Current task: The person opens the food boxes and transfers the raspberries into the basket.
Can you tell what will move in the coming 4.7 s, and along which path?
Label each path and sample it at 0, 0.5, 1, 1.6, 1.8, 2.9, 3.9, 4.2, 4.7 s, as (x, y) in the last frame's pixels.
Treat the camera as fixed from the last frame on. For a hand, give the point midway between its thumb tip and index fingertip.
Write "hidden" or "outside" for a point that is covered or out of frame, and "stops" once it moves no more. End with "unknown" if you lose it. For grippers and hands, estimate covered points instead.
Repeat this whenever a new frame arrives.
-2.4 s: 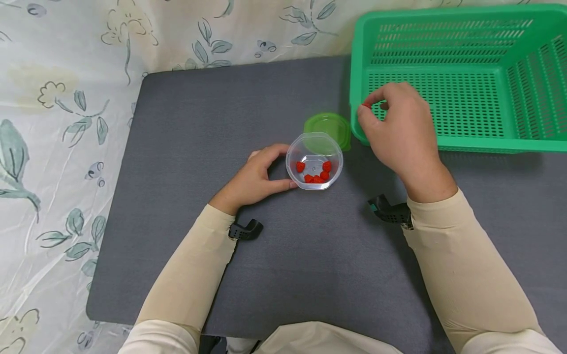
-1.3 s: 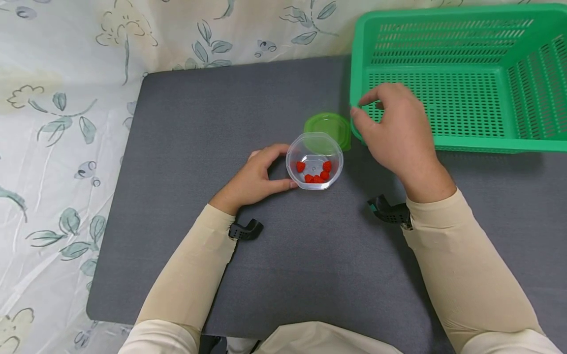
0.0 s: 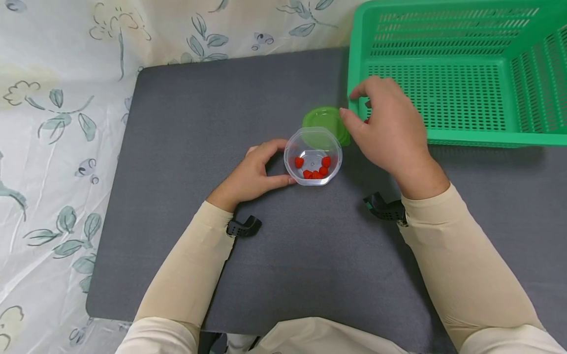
right hand: (351, 103) (350, 104) (350, 104) (355, 95) (356, 97) (355, 96) (353, 95) (364, 94) (363, 94)

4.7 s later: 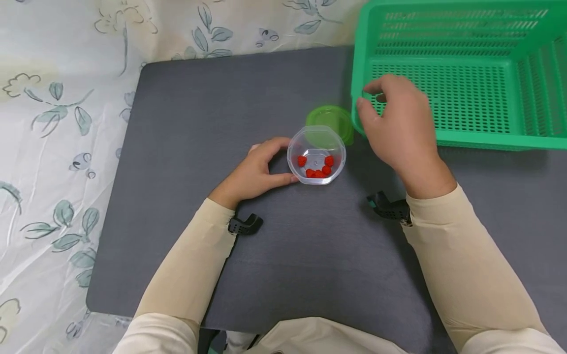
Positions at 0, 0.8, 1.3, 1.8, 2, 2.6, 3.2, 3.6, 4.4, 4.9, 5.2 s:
red raspberry: (302, 161) (302, 161) (302, 161) (300, 168) (298, 167) (294, 153) (331, 110) (356, 94) hidden hidden hidden
right hand: (367, 93) (300, 147) (307, 161) (302, 169) (301, 169) (293, 157) (330, 112) (356, 95) (373, 88) (313, 139) (303, 162)

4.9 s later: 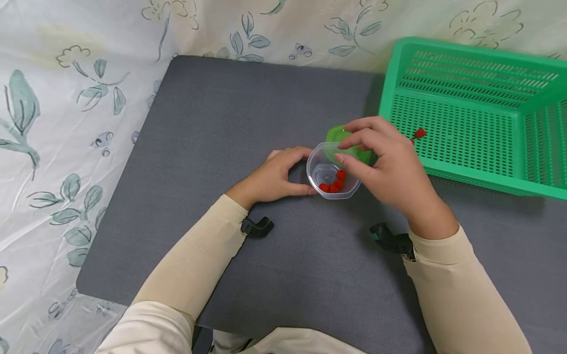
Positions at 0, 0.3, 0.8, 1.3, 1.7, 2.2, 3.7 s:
right hand: (343, 154) (329, 173) (330, 189) (333, 194) (332, 191) (330, 180) unknown

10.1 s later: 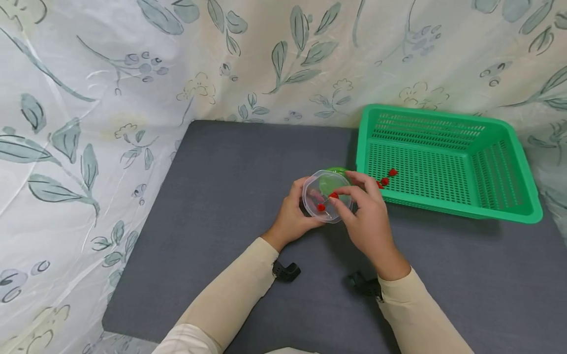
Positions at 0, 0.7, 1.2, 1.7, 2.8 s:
red raspberry: (334, 196) (377, 180) hidden hidden hidden
right hand: (336, 199) (377, 179) (373, 180) (357, 188) unknown

